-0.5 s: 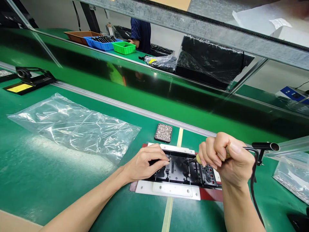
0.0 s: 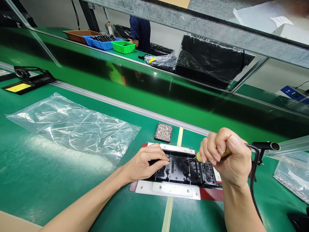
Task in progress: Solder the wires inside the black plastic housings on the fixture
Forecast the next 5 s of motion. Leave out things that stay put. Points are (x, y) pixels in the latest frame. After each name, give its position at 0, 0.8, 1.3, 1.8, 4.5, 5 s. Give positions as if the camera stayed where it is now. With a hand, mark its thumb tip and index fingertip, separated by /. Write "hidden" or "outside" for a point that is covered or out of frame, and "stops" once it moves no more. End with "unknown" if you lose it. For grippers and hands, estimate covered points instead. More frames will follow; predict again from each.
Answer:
soldering iron with yellow handle: (213, 155) (224, 166) (205, 167) (197, 165) hidden hidden
left hand: (168, 162)/(171, 163) (165, 154)/(170, 156) (169, 150)/(172, 152) (169, 150)/(172, 153) unknown
right hand: (228, 134)/(223, 153) (258, 136)/(240, 171) (227, 141)/(217, 170) (213, 139)/(205, 165) unknown

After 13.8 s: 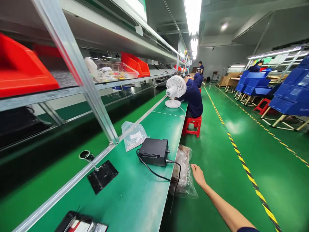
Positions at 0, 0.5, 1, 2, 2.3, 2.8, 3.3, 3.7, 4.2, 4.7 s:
right hand: (190, 166)/(191, 165) (167, 218)/(163, 223) outside unknown

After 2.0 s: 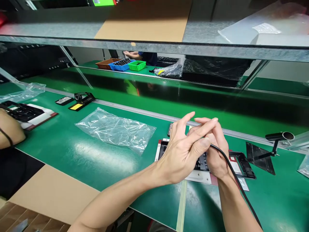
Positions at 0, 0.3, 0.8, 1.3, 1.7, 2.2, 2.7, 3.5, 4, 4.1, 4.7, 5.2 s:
soldering iron with yellow handle: (199, 140) (196, 136) (198, 148) (199, 145) (204, 148) (207, 147) (209, 147) (207, 147) stops
left hand: (208, 140)/(216, 121) (210, 138)/(221, 122) (167, 117)/(172, 111) (164, 128)/(171, 127) (176, 137)/(180, 137) (187, 147)/(185, 146) (186, 147)/(185, 149) stops
right hand: (206, 134)/(197, 121) (204, 138)/(192, 127) (210, 136)/(197, 146) (203, 124)/(203, 142) (214, 124)/(212, 146) (219, 123)/(216, 146) (224, 124)/(220, 148) (224, 121)/(219, 149) (222, 122)/(219, 149) stops

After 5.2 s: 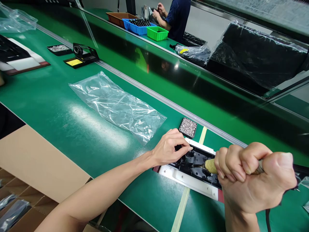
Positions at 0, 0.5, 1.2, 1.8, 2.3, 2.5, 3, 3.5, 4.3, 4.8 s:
soldering iron with yellow handle: (234, 166) (232, 166) (233, 166) (231, 166) (231, 166) (231, 166) (230, 166) (230, 167) (230, 167) (227, 167)
right hand: (281, 145)/(251, 174) (273, 144)/(248, 173) (277, 145)/(248, 173) (272, 145)/(247, 172) (276, 147)/(248, 175) (275, 147)/(245, 174) (277, 146)/(246, 174) (275, 148)/(244, 174) (274, 147)/(244, 175) (260, 148)/(236, 173)

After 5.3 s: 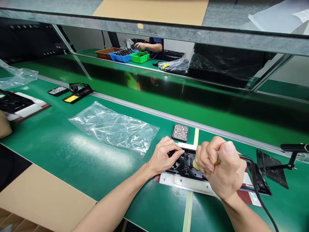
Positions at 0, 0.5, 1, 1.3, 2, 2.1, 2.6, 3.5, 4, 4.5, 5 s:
right hand: (223, 137)/(215, 163) (221, 138)/(211, 162) (220, 137)/(212, 162) (221, 138)/(211, 162) (222, 138)/(214, 164) (222, 138)/(215, 164) (222, 138)/(217, 164) (225, 138)/(219, 164) (227, 138)/(221, 163) (229, 138)/(223, 165) (230, 140)/(223, 165)

